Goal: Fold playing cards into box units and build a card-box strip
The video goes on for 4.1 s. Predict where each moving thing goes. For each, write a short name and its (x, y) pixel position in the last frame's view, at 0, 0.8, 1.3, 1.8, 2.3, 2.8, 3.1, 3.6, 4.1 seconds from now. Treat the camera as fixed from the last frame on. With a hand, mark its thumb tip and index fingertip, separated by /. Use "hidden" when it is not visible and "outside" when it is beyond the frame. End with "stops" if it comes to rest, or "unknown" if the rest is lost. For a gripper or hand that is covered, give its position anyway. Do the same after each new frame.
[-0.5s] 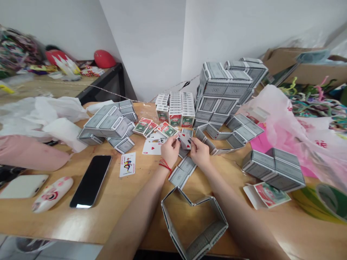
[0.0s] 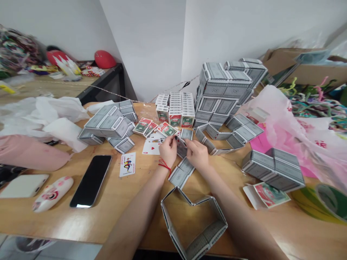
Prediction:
red hearts playing card: (182, 143) (181, 145) (185, 140) (184, 140) (186, 137) (186, 139) (186, 138) stops
left hand: (175, 139)/(176, 136) (174, 139)/(175, 135) (180, 142)/(183, 142) (177, 141)/(178, 138) (178, 142)/(180, 141) (179, 142)/(180, 142) (179, 142)/(180, 142) (179, 142)/(180, 141) (177, 141)/(178, 142)

